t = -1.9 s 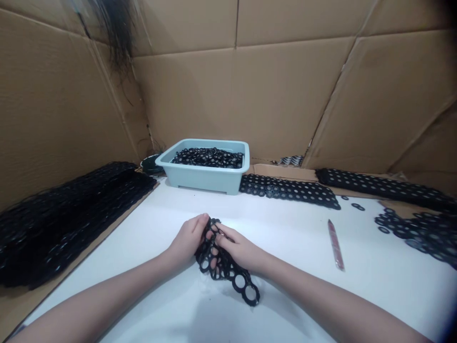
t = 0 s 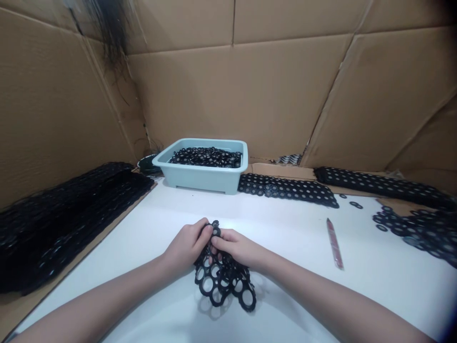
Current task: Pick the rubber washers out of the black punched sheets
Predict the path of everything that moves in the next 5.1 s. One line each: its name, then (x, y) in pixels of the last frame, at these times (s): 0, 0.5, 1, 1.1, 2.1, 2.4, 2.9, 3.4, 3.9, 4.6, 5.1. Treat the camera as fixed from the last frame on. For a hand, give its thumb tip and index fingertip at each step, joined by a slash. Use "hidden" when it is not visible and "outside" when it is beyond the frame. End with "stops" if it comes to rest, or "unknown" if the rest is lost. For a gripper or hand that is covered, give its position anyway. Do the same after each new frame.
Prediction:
left hand: (212, 226)/(209, 239) (212, 225)/(206, 234) (212, 227)/(213, 234) (213, 228)/(213, 234) (219, 235)/(214, 234) (217, 233)/(214, 234) stops

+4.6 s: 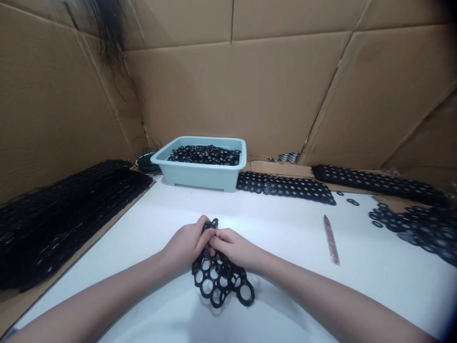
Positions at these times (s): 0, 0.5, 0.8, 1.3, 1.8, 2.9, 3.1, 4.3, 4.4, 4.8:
black punched rubber sheet: (219, 270) (220, 270) (219, 270) (219, 270) (219, 271) (219, 265) (216, 267) (223, 254) (223, 255) (219, 255)
handful of black rubber washers: hidden hidden hidden hidden hidden hidden (182, 206) hidden hidden (188, 215)
left hand: (214, 229)/(211, 231) (214, 229)/(211, 232) (215, 229)/(212, 231) (215, 229)/(212, 231) (215, 229)/(212, 231) (194, 208)/(197, 226) (179, 196)/(187, 211) (207, 220)/(205, 233) (211, 223)/(205, 233) (193, 208)/(191, 221)
right hand: (208, 239)/(213, 254) (208, 240)/(213, 254) (209, 240)/(212, 253) (209, 240)/(211, 253) (209, 241)/(212, 253) (209, 235)/(212, 250) (210, 233)/(211, 247) (211, 231)/(212, 230) (211, 231)/(213, 230) (216, 234)/(214, 227)

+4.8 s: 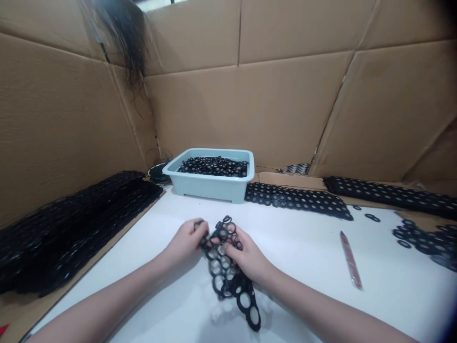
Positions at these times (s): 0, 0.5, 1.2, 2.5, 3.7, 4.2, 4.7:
black punched rubber sheet: (228, 269) (232, 264) (230, 266) (229, 280) (229, 282) (225, 282) (234, 276)
handful of black rubber washers: (198, 225) (202, 228) (203, 232) hidden hidden hidden (183, 208)
left hand: (203, 218)/(200, 231) (209, 227)/(209, 233) (215, 227)/(211, 243) (225, 244)/(219, 246) (221, 235)/(220, 246) (220, 229)/(221, 245) (191, 201)/(193, 214)
right hand: (225, 245)/(224, 239) (228, 239)/(226, 228) (224, 243)/(225, 234) (220, 250)/(222, 248) (219, 244)/(217, 248) (219, 242)/(220, 251) (228, 231)/(230, 242)

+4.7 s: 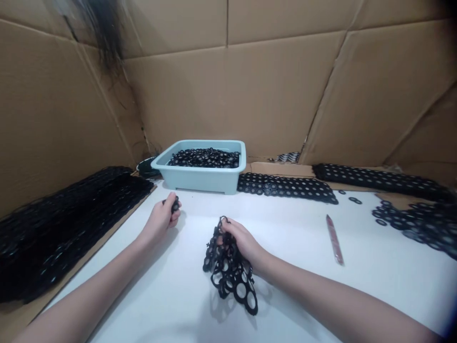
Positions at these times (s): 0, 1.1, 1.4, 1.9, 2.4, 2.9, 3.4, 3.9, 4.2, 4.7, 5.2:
black punched rubber sheet: (228, 267) (224, 263) (225, 260) (227, 261) (225, 262) (221, 259) (215, 237) (212, 239) (226, 252) (223, 255) (224, 256)
handful of black rubber washers: (174, 204) (192, 220) (183, 209) (196, 228) (198, 225) (181, 200) (226, 134) hidden hidden hidden hidden
left hand: (182, 195)/(185, 209) (202, 211)/(202, 226) (190, 202)/(189, 213) (210, 220)/(211, 236) (211, 220)/(212, 238) (190, 193)/(190, 204) (235, 140)/(229, 137) (217, 139)/(219, 142) (208, 213)/(208, 204) (211, 237)/(207, 214) (211, 240)/(207, 221)
right hand: (221, 224)/(223, 234) (216, 233)/(218, 232) (221, 223)/(226, 223) (216, 231)/(224, 225) (214, 232)/(222, 226) (214, 238)/(217, 230) (214, 240)/(214, 232) (213, 234)/(216, 227) (217, 227)/(216, 218) (215, 228)/(217, 235) (216, 230)/(212, 230)

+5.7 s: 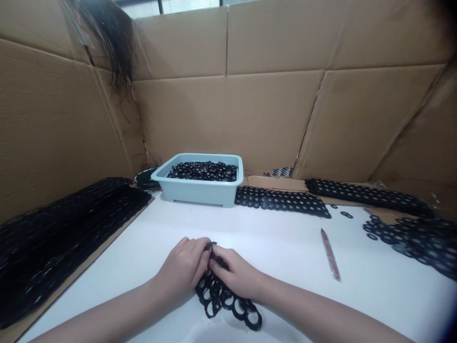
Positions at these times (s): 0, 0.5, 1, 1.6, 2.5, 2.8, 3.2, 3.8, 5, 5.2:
black punched rubber sheet: (226, 289) (217, 279) (222, 278) (220, 282) (223, 283) (223, 282) (222, 271) (220, 275) (225, 280) (222, 280)
handful of black rubber washers: hidden (191, 225) hidden hidden hidden hidden (175, 215) (192, 234) hidden hidden
left hand: (208, 254)/(213, 249) (188, 226)/(190, 233) (203, 251)/(212, 234) (198, 238)/(201, 243) (212, 252)/(207, 259) (207, 248)/(205, 257) (177, 214)/(182, 219) (196, 228)/(200, 239) (204, 233)/(202, 246) (201, 226)/(200, 243)
right hand: (211, 260)/(208, 268) (211, 250)/(209, 257) (211, 247)/(208, 249) (211, 249)/(207, 254) (211, 246)/(211, 251) (212, 246)/(209, 248) (218, 240)/(218, 239) (215, 240)/(209, 238) (214, 244)/(206, 239) (212, 246)/(205, 239)

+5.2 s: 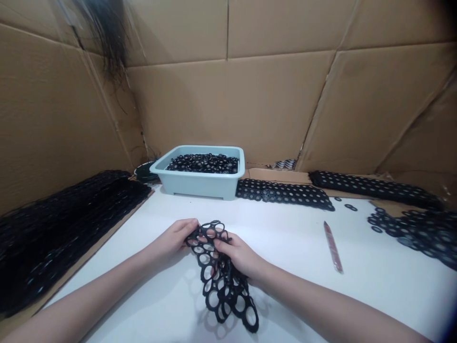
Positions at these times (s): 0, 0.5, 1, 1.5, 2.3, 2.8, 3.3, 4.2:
black punched rubber sheet: (221, 273) (222, 276) (225, 276) (224, 275) (218, 282) (222, 292) (215, 273) (208, 257)
handful of black rubber washers: hidden (173, 208) hidden hidden hidden hidden hidden (212, 154)
left hand: (201, 220)/(200, 237) (182, 203)/(181, 216) (202, 231)/(201, 242) (203, 225)/(198, 239) (203, 227)/(204, 231) (214, 244)/(210, 245) (198, 213)/(198, 226) (220, 156)/(219, 159)
right hand: (212, 240)/(204, 233) (213, 245)/(205, 239) (213, 242)/(206, 236) (213, 241)/(206, 234) (206, 252)/(198, 246) (207, 253)/(196, 244) (207, 242)/(197, 235) (209, 245)/(204, 250)

